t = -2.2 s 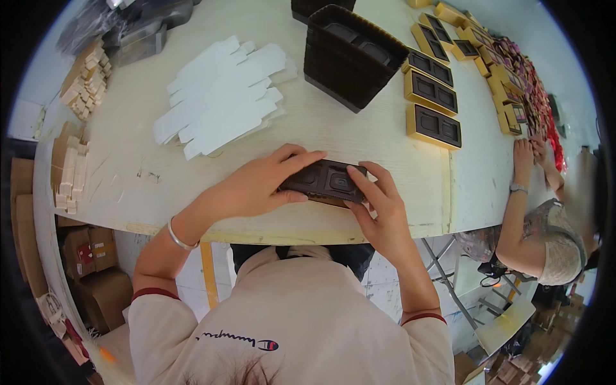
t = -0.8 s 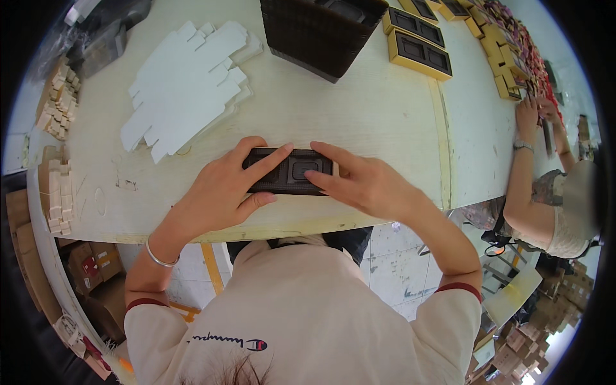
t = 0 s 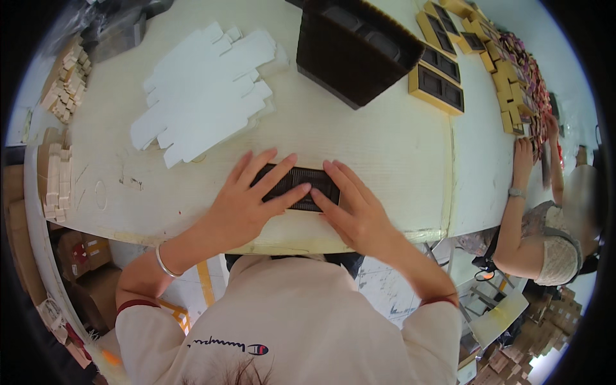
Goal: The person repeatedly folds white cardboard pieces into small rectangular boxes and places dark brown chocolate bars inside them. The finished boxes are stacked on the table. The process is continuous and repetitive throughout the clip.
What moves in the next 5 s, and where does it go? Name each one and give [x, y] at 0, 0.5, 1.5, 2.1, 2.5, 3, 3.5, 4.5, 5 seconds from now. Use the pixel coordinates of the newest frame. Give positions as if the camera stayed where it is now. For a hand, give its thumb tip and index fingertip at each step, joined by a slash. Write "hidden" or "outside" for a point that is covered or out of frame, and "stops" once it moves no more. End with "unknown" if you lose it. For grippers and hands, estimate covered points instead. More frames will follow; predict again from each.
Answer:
dark brown plastic tray insert: [295, 188] [478, 137] [475, 127] [475, 127] [475, 127] hidden hidden hidden hidden
gold and white cardboard box: [295, 192] [470, 141] [466, 127] [466, 127] [466, 127] hidden hidden hidden hidden
gold and white cardboard box blank: [204, 91] [204, 91] [309, 173] [315, 186] [324, 180] [315, 204] [319, 198] [329, 180] [322, 172]
left hand: [279, 208]/[306, 187] [231, 167]/[216, 127] [290, 226]/[299, 212] [291, 237]/[291, 233] [302, 215]/[297, 203] [286, 193]/[305, 183] [298, 187]/[317, 185] [297, 223]/[317, 214] [301, 222]/[304, 208]
right hand: [325, 212]/[317, 191] [479, 174]/[481, 157] [332, 219]/[333, 199] [329, 248]/[326, 237] [339, 226]/[349, 227] [346, 254]/[339, 237] [324, 239]/[322, 227] [344, 195]/[340, 191] [326, 227]/[322, 216]

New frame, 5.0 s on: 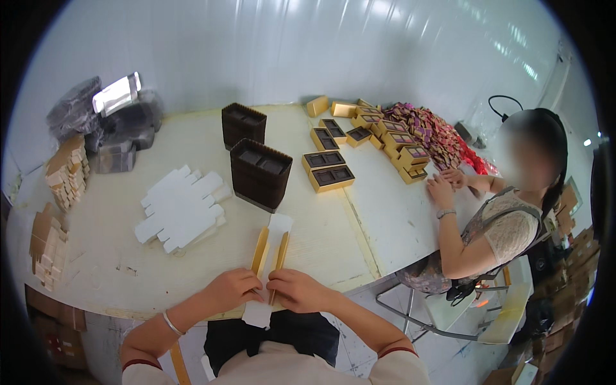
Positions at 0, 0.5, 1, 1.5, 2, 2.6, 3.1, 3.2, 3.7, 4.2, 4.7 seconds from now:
gold and white cardboard box blank: [269, 269] [267, 268] [270, 265] [270, 266] [268, 269] [268, 261] [272, 261] [273, 258] [268, 277] [259, 267] [247, 269]
left hand: [257, 300]/[256, 288] [264, 289]/[260, 278] [273, 283]/[264, 277] [276, 283]/[271, 277] [274, 289]/[265, 288] [274, 287]/[273, 273] [276, 290]/[274, 286] [276, 290]/[274, 286] [261, 298]/[253, 287] [252, 296]/[255, 286] [247, 301]/[242, 286]
right hand: [276, 299]/[269, 289] [278, 284]/[281, 282] [287, 287]/[276, 275] [288, 279]/[280, 274] [300, 304]/[279, 290] [281, 283]/[286, 267] [285, 288]/[283, 283] [287, 288]/[283, 284] [261, 302]/[258, 290] [271, 309]/[269, 289] [269, 289]/[267, 282]

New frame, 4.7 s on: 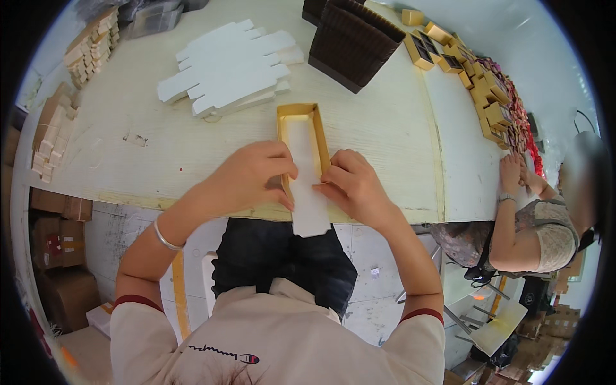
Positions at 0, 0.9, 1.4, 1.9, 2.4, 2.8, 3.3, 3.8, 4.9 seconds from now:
gold and white cardboard box blank: [303, 157] [307, 153] [305, 144] [306, 142] [307, 146] [308, 167] [298, 170] [301, 165] [300, 178]
dark brown plastic tray insert: [367, 19] [367, 19] [367, 19] [367, 19] [367, 19] [367, 19] [367, 19] [362, 17] [301, 164]
left hand: [291, 201]/[291, 179] [306, 193]/[301, 184] [300, 166]/[304, 155] [287, 183]/[298, 172] [298, 190]/[296, 184] [282, 211]/[270, 194] [268, 192]/[284, 159] [275, 194]/[287, 147] [285, 185]/[282, 145]
right hand: [322, 191]/[325, 182] [317, 208]/[318, 194] [314, 185]/[316, 172] [313, 191]/[312, 179] [307, 191]/[308, 185] [350, 168]/[331, 143] [327, 201]/[311, 147] [381, 40]/[387, 38] [336, 180]/[335, 159]

